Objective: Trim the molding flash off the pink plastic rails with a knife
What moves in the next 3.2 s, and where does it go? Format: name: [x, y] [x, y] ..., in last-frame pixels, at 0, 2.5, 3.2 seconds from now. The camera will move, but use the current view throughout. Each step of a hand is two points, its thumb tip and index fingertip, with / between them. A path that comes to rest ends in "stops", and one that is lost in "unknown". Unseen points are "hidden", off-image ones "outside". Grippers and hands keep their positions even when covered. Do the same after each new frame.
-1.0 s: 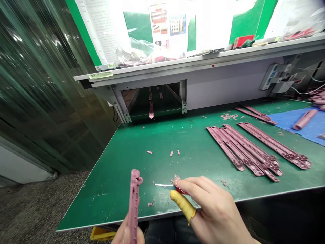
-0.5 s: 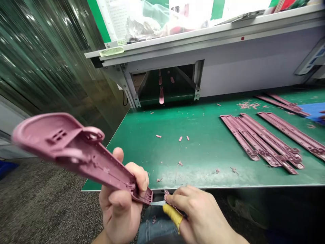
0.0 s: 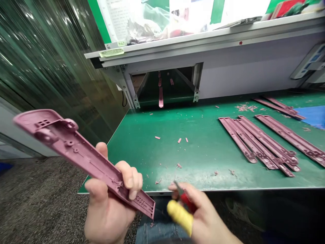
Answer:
red-handled trimming knife: [185, 197] [184, 188] [198, 183]
pink plastic rail: [96, 166] [153, 195] [149, 188]
left hand: [91, 176]/[106, 145] [153, 203]/[159, 180] [157, 196]/[159, 172]
right hand: [167, 210]/[166, 195] [171, 197]/[176, 175] [182, 194]/[178, 178]

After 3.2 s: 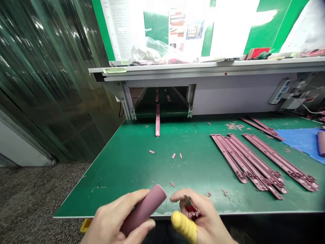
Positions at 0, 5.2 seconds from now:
red-handled trimming knife: [191, 208] [178, 182]
pink plastic rail: [140, 213] [225, 158]
right hand: [174, 221]/[171, 201] [169, 187]/[167, 184]

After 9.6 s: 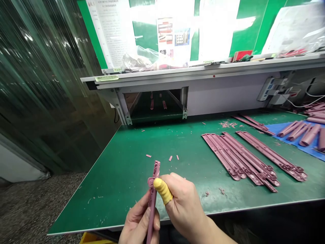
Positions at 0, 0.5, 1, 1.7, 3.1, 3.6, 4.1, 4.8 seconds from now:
red-handled trimming knife: hidden hidden [162, 239] outside [171, 213] [165, 213] [192, 188] outside
pink plastic rail: [152, 207] [131, 211] [94, 206] [113, 195] hidden hidden [138, 208] [137, 205]
left hand: [150, 206]/[153, 189] [129, 181]/[132, 171] [118, 240]/[111, 192] [96, 175]/[90, 160] unknown
right hand: [157, 184]/[155, 192] [171, 206]/[157, 189] [157, 243]/outside outside [160, 221]/[165, 207] [163, 209]/[171, 220] [179, 192]/[176, 195] outside

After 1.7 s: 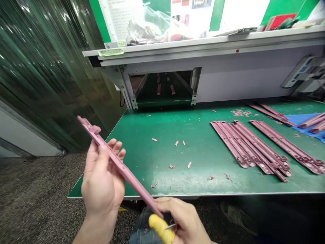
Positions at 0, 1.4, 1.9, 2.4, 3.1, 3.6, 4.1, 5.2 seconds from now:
red-handled trimming knife: [175, 226] [179, 190] [172, 189] [201, 169] [164, 239] [164, 227] [163, 216] [253, 149]
pink plastic rail: [122, 168] hidden hidden [145, 184] [144, 180] [147, 177] [150, 172] [228, 142]
right hand: [155, 226]/[153, 214] [168, 195]/[172, 184] [170, 186]/[177, 196] [188, 172]/[183, 174] outside/[158, 234] outside [166, 226]/[157, 208] [248, 149]/[246, 152]

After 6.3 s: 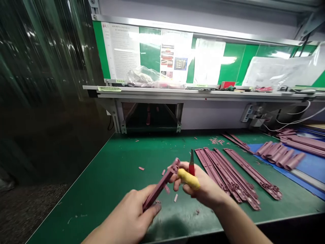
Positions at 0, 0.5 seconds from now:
red-handled trimming knife: [191, 169] [176, 205]
pink plastic rail: [159, 187] [153, 213]
left hand: [159, 206]/[161, 184] [161, 217]/[163, 229]
right hand: [174, 181]/[169, 175] [161, 202]/[156, 211]

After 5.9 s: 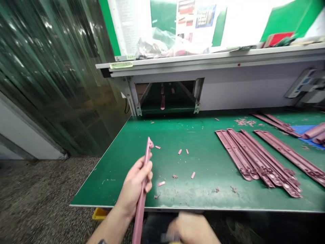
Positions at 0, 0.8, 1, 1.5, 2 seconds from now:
red-handled trimming knife: hidden [166, 214] [171, 198] [181, 164] [169, 192]
pink plastic rail: [143, 190] [157, 213] [146, 202] [161, 194] [155, 195]
left hand: [151, 159]/[152, 154] [163, 175]/[162, 164] [151, 158]/[152, 150] [162, 187]/[165, 175] [155, 180]/[160, 175]

